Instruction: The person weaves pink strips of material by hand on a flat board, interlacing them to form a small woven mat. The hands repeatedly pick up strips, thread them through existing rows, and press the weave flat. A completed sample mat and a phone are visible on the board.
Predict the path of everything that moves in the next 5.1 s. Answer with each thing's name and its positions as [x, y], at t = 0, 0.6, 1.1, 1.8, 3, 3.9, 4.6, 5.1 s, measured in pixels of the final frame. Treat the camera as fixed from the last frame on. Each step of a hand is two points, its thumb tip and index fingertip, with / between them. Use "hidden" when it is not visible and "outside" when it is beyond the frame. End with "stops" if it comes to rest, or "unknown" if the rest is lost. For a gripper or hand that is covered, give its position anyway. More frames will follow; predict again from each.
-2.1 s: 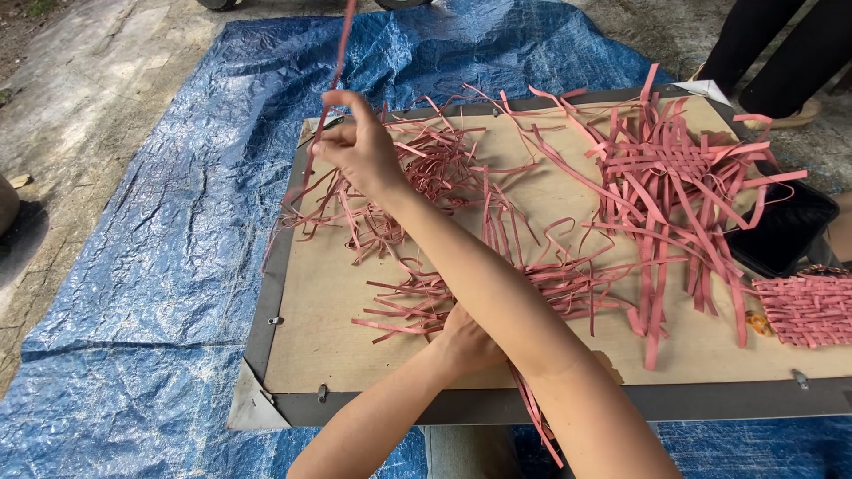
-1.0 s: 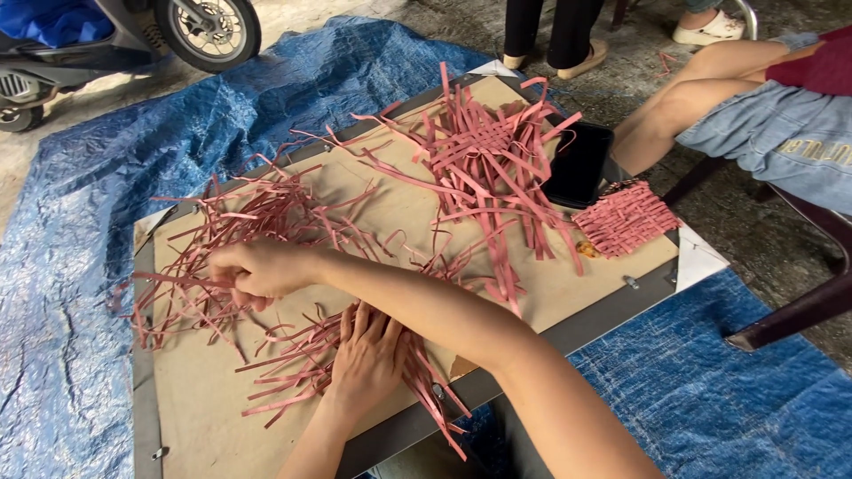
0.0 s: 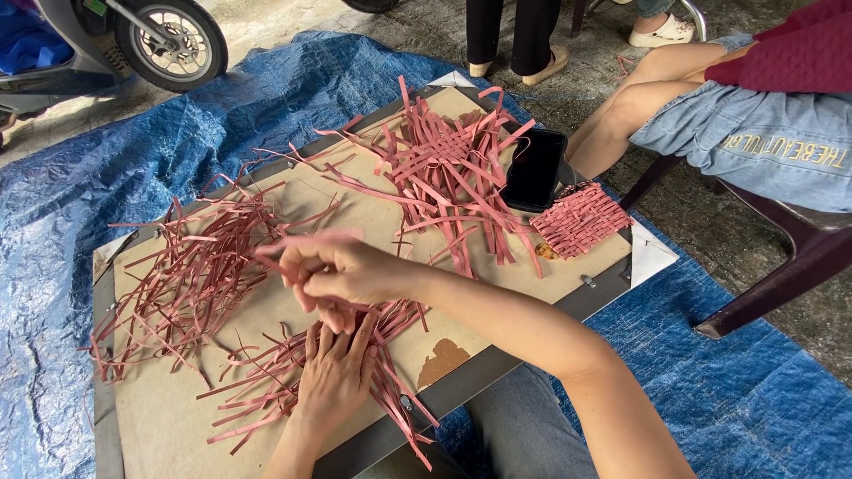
single pink strip: [296, 246] [284, 314] [325, 278] [328, 281] [334, 275] [343, 276] [342, 270] [329, 267]
right hand: [303, 289]/[259, 266] [294, 319]/[285, 324] [339, 282]/[319, 284] [343, 280]/[332, 286] [344, 275]/[334, 280] [351, 277]/[339, 282] [351, 274]/[345, 281] [340, 275]/[337, 281]

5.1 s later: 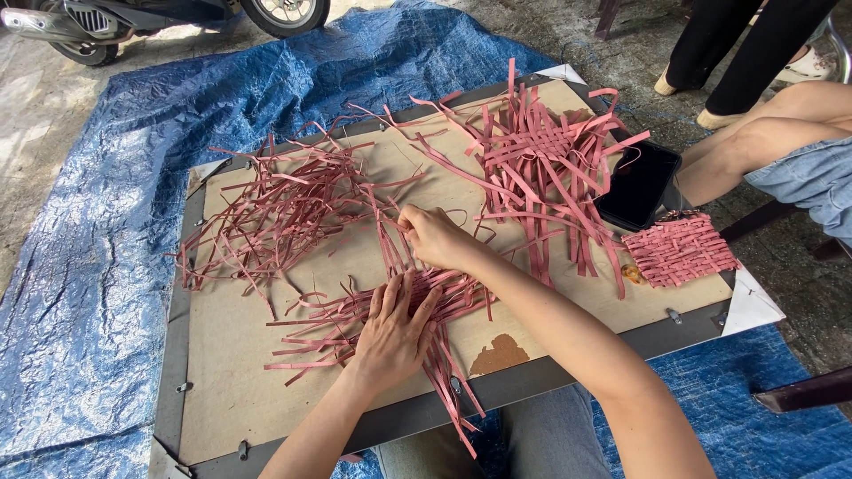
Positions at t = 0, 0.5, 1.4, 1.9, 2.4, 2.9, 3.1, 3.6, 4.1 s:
single pink strip: [405, 228] [397, 227] [394, 230] [397, 244] [403, 255] [398, 260] [398, 262] [395, 266] [390, 271]
right hand: [414, 237]/[409, 242] [403, 238]/[395, 240] [397, 224]/[387, 221] [401, 240]/[391, 239] [413, 260]/[400, 263] [412, 252]/[388, 230] [406, 266]/[403, 267] [406, 269]/[396, 262] [391, 273]/[385, 267]

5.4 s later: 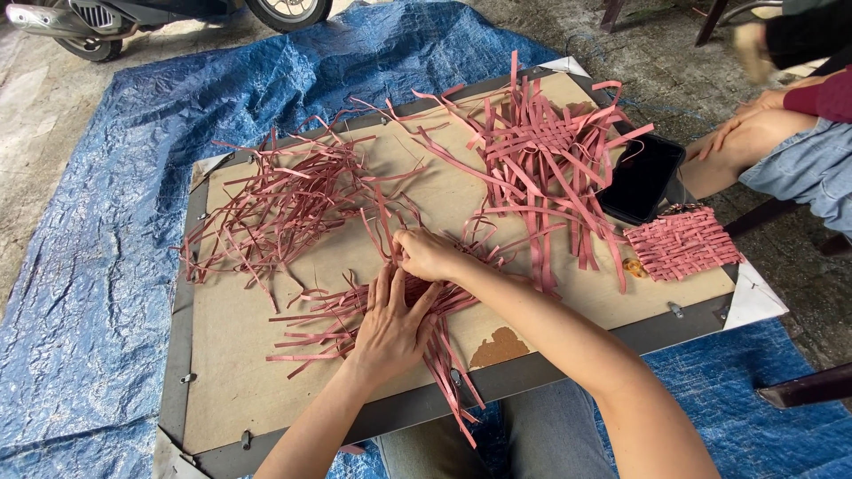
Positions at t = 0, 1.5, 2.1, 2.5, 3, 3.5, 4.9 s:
single pink strip: [398, 259] [398, 258] [398, 258] [399, 265] [409, 266] [416, 265] hidden
left hand: [435, 315]/[440, 280] [434, 315]/[439, 282] [434, 316]/[437, 285] [435, 319]/[437, 284] [437, 319]/[435, 286] [434, 319]/[436, 286] [442, 323]/[396, 276]
right hand: [407, 262]/[402, 262] [409, 257]/[402, 263] [406, 260]/[405, 265] [409, 262]/[402, 271] [435, 246]/[434, 251] [440, 256]/[431, 267] [430, 258]/[437, 267]

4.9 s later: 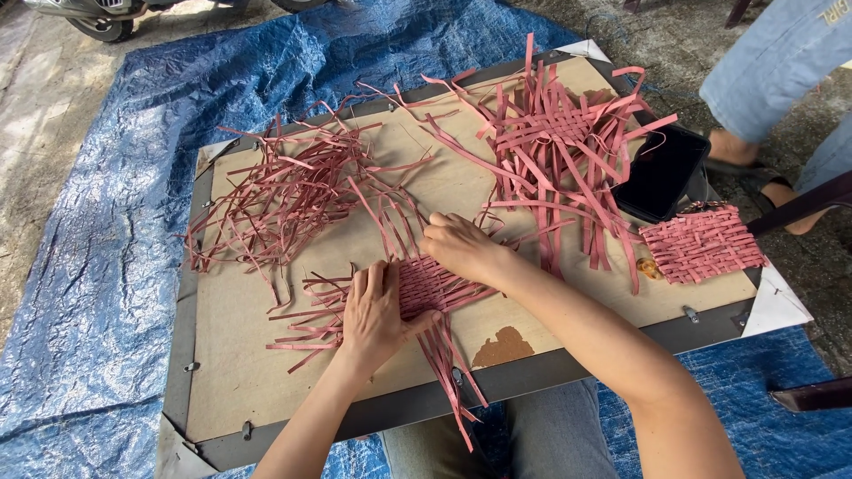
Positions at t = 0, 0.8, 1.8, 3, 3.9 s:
left hand: [440, 313]/[395, 264] [434, 322]/[394, 262] [430, 316]/[393, 263] [435, 324]/[410, 252] [440, 322]/[410, 257]
right hand: [431, 246]/[438, 255] [442, 265]/[438, 258] [442, 300]/[438, 261] [447, 296]/[428, 261] [442, 286]/[431, 274]

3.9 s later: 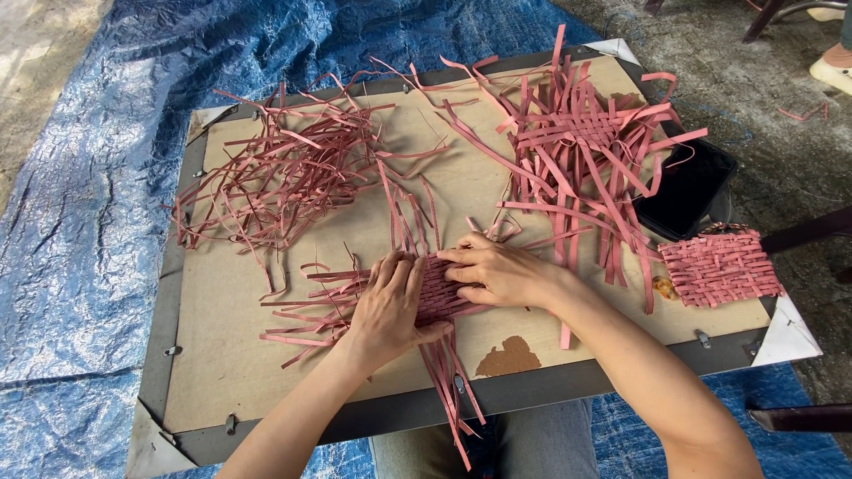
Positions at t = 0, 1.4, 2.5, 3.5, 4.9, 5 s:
left hand: [450, 330]/[423, 260] [456, 333]/[429, 256] [459, 332]/[430, 255] [458, 332]/[431, 256] [406, 262]/[431, 243] [406, 259]/[430, 241]
right hand: [457, 294]/[445, 279] [451, 277]/[443, 263] [468, 292]/[452, 281] [466, 328]/[458, 314] [443, 354]/[463, 311] [441, 354]/[461, 311]

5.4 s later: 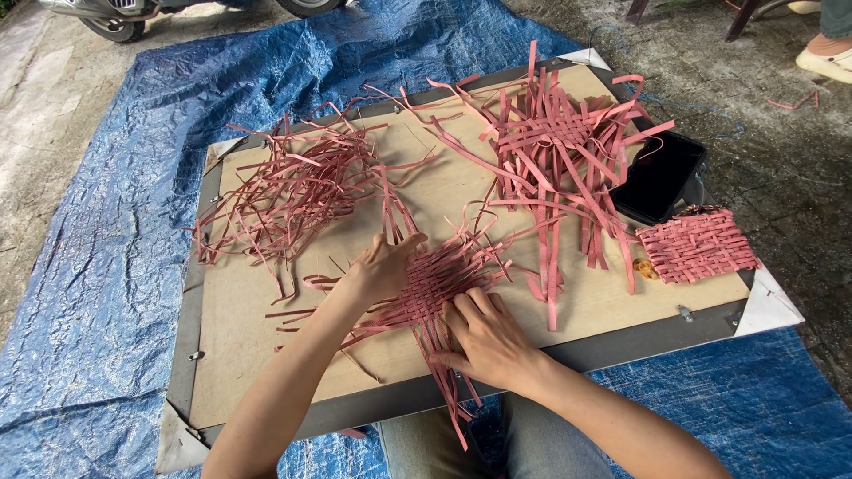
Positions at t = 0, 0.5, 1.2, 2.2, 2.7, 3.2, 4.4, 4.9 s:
pink woven mat with long loose ends: [422, 283] [423, 282] [404, 268] [403, 277] [402, 278] [409, 283] [425, 284] [429, 277]
left hand: [395, 262]/[422, 239] [398, 260]/[419, 226] [385, 246]/[399, 202] [352, 261]/[368, 260] [380, 259]/[387, 252] [383, 258]/[392, 252] [408, 254]/[413, 241] [406, 253]/[411, 242]
right hand: [430, 356]/[448, 312] [431, 354]/[447, 310] [445, 308]/[436, 297] [428, 279]/[417, 268] [430, 265]/[418, 258] [430, 276]/[428, 273] [413, 242]/[419, 230] [438, 245]/[439, 238]

